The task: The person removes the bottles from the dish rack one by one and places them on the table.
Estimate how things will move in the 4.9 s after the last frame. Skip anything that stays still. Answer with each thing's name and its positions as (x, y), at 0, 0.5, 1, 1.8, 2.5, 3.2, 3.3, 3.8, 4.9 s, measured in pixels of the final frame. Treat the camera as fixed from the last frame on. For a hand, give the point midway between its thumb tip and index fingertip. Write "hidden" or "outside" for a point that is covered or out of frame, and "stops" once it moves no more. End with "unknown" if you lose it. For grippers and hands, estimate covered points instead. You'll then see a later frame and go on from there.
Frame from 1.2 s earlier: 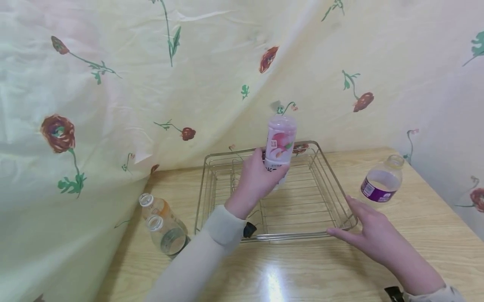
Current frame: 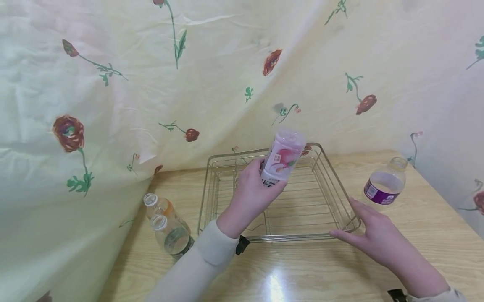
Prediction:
peach tea bottle with pink and white label: (281, 164) (280, 169) (281, 176) (279, 181) (278, 184) (281, 190) (282, 191) (282, 195) (286, 207)
left hand: (285, 171) (284, 176) (284, 185) (282, 187) (281, 191) (283, 196) (283, 197) (282, 200) (290, 209)
right hand: (350, 215) (350, 215) (350, 214) (350, 213) (351, 212) (346, 209) (345, 209) (337, 207) (312, 207)

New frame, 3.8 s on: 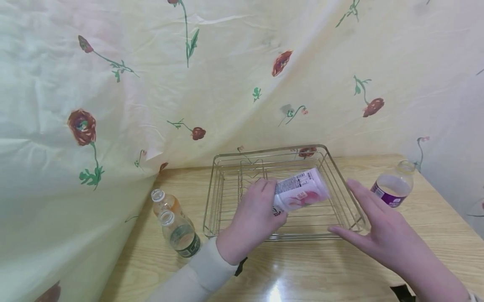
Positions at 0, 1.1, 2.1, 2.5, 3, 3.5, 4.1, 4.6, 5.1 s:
peach tea bottle with pink and white label: (290, 195) (294, 206) (299, 214) (300, 214) (304, 211) (310, 205) (319, 202) (328, 199) (335, 200)
left hand: (289, 199) (297, 209) (303, 214) (304, 213) (297, 207) (282, 206) (271, 208) (264, 218) (257, 225)
right hand: (345, 207) (320, 206) (315, 215) (316, 215) (320, 210) (331, 207) (341, 207) (351, 207) (357, 207)

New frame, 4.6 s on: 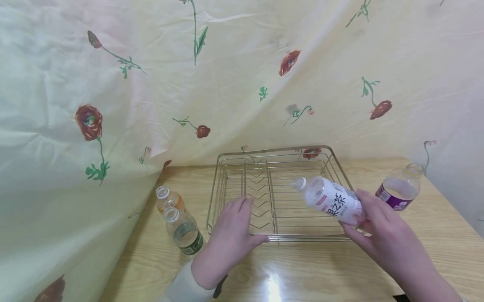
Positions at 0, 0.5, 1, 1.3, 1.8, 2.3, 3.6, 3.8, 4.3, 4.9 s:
peach tea bottle with pink and white label: (334, 201) (342, 202) (347, 203) (352, 203) (362, 205) (380, 208) (408, 221) (410, 225) (407, 229) (403, 231)
left hand: (268, 218) (261, 225) (254, 231) (252, 233) (250, 235) (249, 235) (245, 235) stops
right hand: (358, 209) (363, 210) (368, 211) (371, 212) (381, 212) (396, 216) (414, 230) (411, 232) (408, 236) (408, 238)

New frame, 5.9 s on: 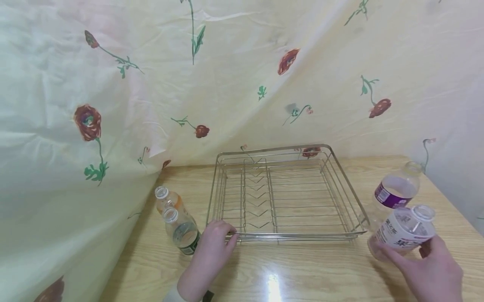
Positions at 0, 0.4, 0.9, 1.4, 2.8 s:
right hand: (402, 237) (411, 233) (424, 228) (434, 223) (392, 212)

